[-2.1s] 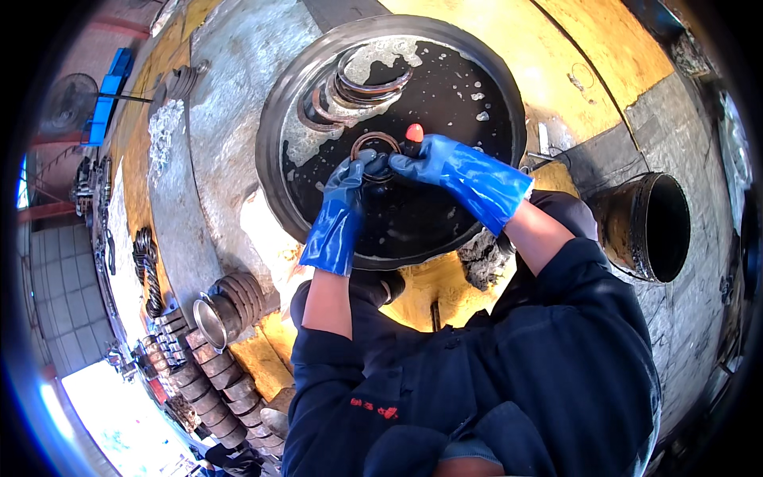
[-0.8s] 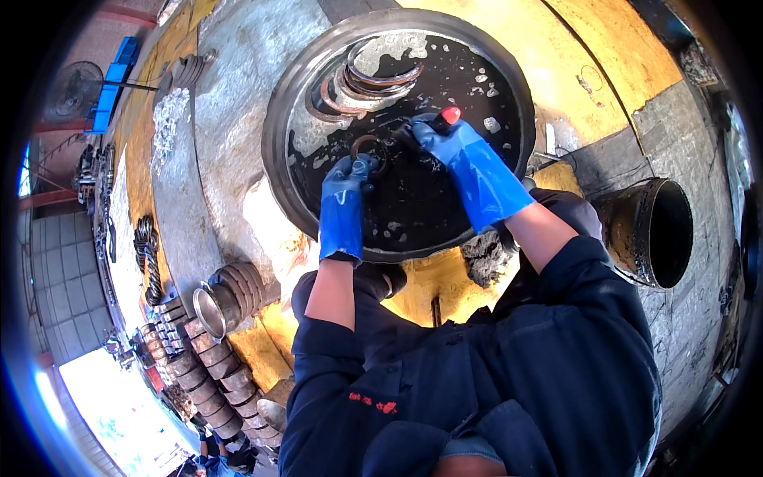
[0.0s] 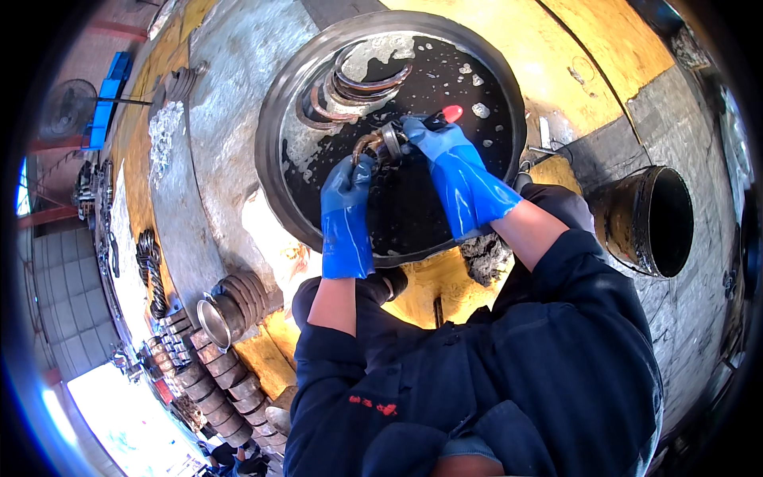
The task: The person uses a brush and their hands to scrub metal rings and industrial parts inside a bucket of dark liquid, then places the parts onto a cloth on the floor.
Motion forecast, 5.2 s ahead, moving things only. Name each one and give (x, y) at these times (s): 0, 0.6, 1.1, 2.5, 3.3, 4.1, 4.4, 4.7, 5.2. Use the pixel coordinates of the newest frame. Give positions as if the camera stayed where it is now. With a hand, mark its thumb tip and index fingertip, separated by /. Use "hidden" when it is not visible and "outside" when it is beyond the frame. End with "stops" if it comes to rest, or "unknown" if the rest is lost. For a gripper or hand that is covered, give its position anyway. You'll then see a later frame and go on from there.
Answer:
black brush with red-tipped handle: (411, 132) (406, 146) (419, 127) (397, 137) (398, 135) (454, 181) (460, 180) (462, 195) (462, 208)
copper-colored metal ring: (371, 155) (371, 147) (368, 160) (362, 162) (352, 147) (324, 160) (239, 209) (291, 215) (310, 214)
left hand: (367, 164)/(366, 160) (363, 158)/(364, 147) (367, 168)/(367, 165) (362, 170)/(358, 163) (352, 162)/(355, 155) (335, 157)/(339, 156) (251, 206)/(258, 201) (294, 214)/(297, 216) (320, 219)/(318, 219)
right hand: (406, 126)/(403, 130) (392, 156)/(399, 152) (413, 131)/(412, 128) (388, 137)/(382, 144) (389, 138)/(390, 129) (448, 183)/(441, 169) (455, 188)/(450, 173) (455, 200)/(450, 186) (458, 206)/(446, 193)

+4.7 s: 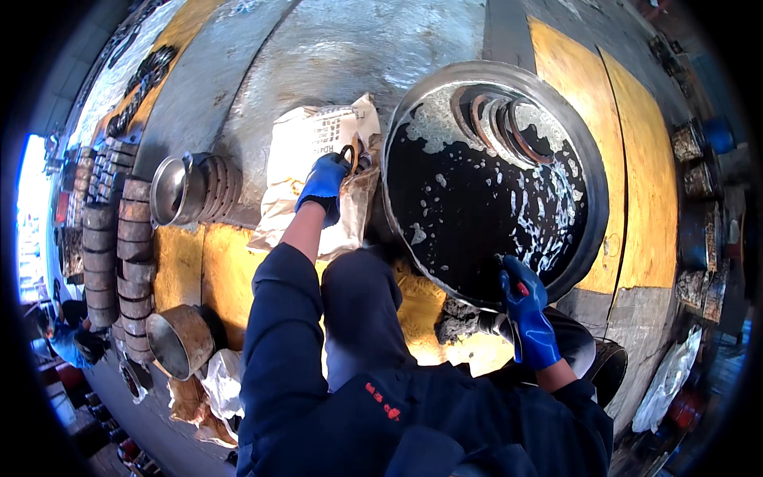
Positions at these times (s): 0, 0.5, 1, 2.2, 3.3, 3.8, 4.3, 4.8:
black brush with red-tipped handle: (511, 274) (511, 285) (511, 283) (540, 218) (511, 216) (532, 211) (513, 217) (501, 215)
copper-colored metal ring: (346, 161) (348, 173) (332, 172) hidden hidden hidden hidden hidden
copper-colored metal ring: hidden hidden hidden hidden (460, 234) (464, 201) (473, 204) (470, 200)
left hand: (347, 163)/(344, 166) (350, 183)/(346, 181) (325, 211)/(322, 199) (451, 218)/(449, 191) (460, 242)/(465, 230) (466, 204)/(465, 201) (475, 208)/(475, 200) (468, 187)/(471, 200)
right hand: (504, 273)/(508, 261) (507, 280)/(508, 266) (508, 280)/(508, 264) (538, 220)/(536, 215) (507, 220)/(508, 217) (528, 206)/(518, 203) (506, 211)/(505, 213) (489, 220)/(486, 208)

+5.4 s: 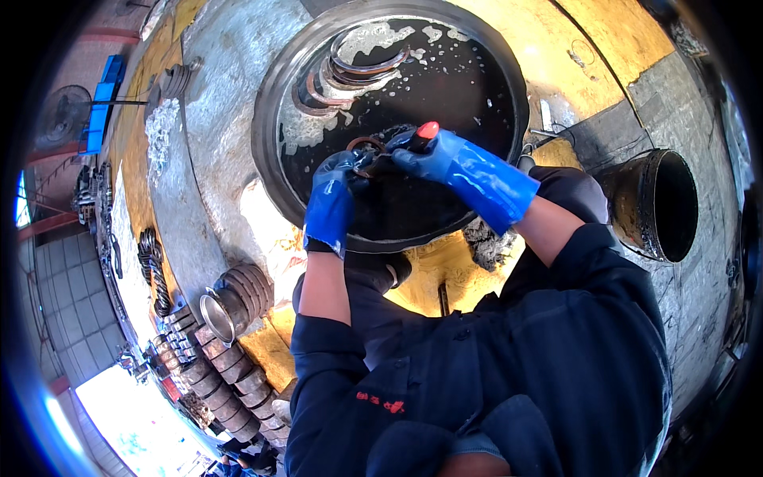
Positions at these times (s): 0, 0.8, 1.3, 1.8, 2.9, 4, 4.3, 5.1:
copper-colored metal ring: (366, 156) (372, 156) (381, 144) (378, 140) (374, 152) (370, 147) (371, 143) (375, 155)
left hand: (360, 161)/(363, 152) (363, 150)/(369, 151) (371, 147)/(371, 139) (356, 143)/(371, 140) (365, 151)/(371, 147) (361, 148)/(363, 143) (364, 144)/(368, 136) (362, 153)/(371, 147)
right hand: (397, 157)/(392, 152) (390, 157)/(381, 139) (405, 136)/(399, 142) (391, 145)/(392, 146) (392, 142)/(384, 129) (389, 143)/(381, 129) (409, 141)/(415, 144) (388, 168)/(384, 161)

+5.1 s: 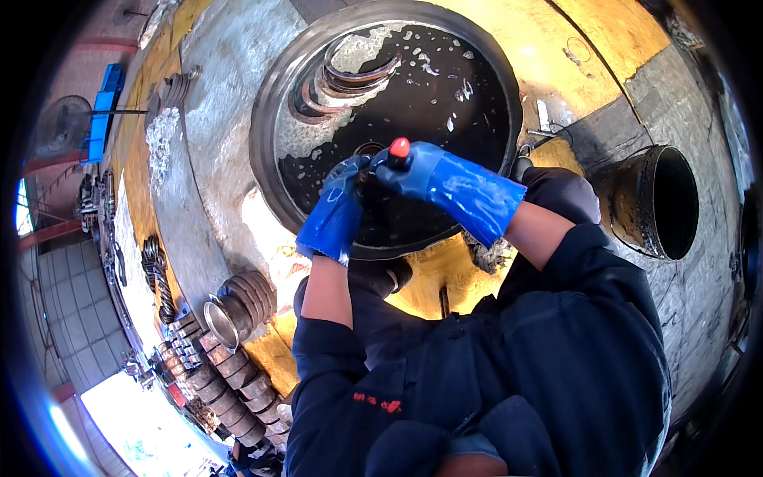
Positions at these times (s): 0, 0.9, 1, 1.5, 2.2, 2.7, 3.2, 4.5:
black brush with red-tipped handle: (386, 161) (404, 139) (411, 133) (412, 141) (414, 137) (399, 146) (396, 142) (421, 125)
copper-colored metal ring: (371, 162) (363, 159) (362, 160) (367, 155) (360, 154) (368, 149) (350, 156) (368, 140)
left hand: (358, 160)/(367, 154) (351, 163)/(364, 156) (350, 164)/(362, 157) (357, 155)/(366, 152) (356, 155)/(360, 151) (362, 155)/(363, 149) (344, 157)/(353, 153) (377, 165)/(376, 152)
right hand: (383, 175)/(379, 168) (400, 138)/(397, 126) (406, 135)/(405, 128) (399, 142)/(400, 141) (397, 148)/(400, 146) (392, 139)/(386, 136) (387, 153)/(386, 146) (414, 130)/(412, 123)

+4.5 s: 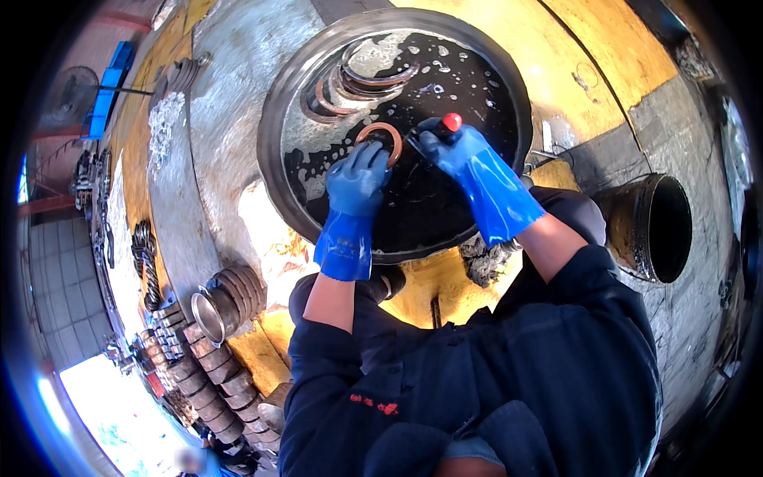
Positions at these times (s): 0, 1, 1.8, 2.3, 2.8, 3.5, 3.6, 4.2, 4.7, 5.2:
black brush with red-tipped handle: (432, 135) (462, 187) (459, 197) (440, 180) (464, 101) (439, 123) (440, 129) (429, 139) (399, 156) (398, 190)
copper-colored metal ring: (378, 144) (279, 227) (316, 225) hidden hidden hidden hidden hidden hidden hidden
copper-colored metal ring: hidden hidden hidden hidden hidden (396, 175) (385, 171) (380, 171) (375, 173) (366, 173)
left hand: (384, 169)/(385, 156) (276, 228)/(282, 228) (323, 227)/(319, 222) (296, 164)/(294, 156) (442, 174)/(414, 132) (391, 176)/(389, 172) (380, 171)/(379, 168) (376, 173)/(377, 169) (369, 165)/(381, 164) (368, 182)/(374, 177)
right hand: (424, 139)/(422, 132) (459, 191)/(450, 175) (458, 198)/(445, 183) (433, 182)/(434, 168) (456, 101)/(457, 99) (434, 131)/(441, 126) (428, 137)/(437, 131) (417, 140)/(421, 146) (387, 164)/(379, 155) (414, 202)/(388, 190)

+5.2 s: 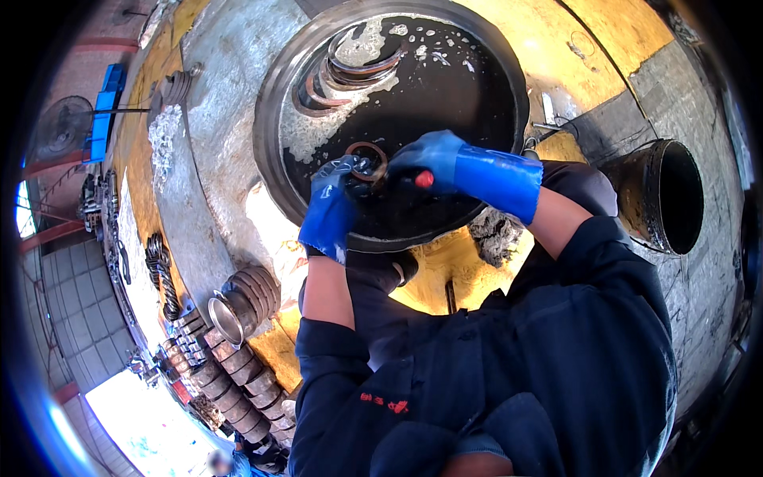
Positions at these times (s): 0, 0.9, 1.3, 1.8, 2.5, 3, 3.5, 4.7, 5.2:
black brush with red-tipped handle: (399, 176) (411, 146) (418, 135) (400, 152) (393, 152) (390, 155) (419, 138) (397, 139) (403, 131)
copper-colored metal ring: (365, 162) (381, 150) (364, 146) (380, 144) (370, 152) (370, 154) (371, 147) (363, 153) (371, 153)
left hand: (368, 171)/(373, 166) (375, 154)/(372, 149) (346, 150)/(354, 146) (360, 152)/(369, 153) (365, 155)/(369, 148) (367, 152)/(371, 146) (367, 149)/(369, 142) (362, 161)/(371, 152) (368, 167)/(374, 152)
right hand: (416, 187)/(389, 177) (399, 146)/(397, 148) (402, 140)/(403, 136) (394, 162)/(397, 152) (394, 152)/(381, 142) (385, 152)/(374, 135) (406, 142)/(413, 146) (399, 149)/(396, 134) (403, 137)/(403, 121)

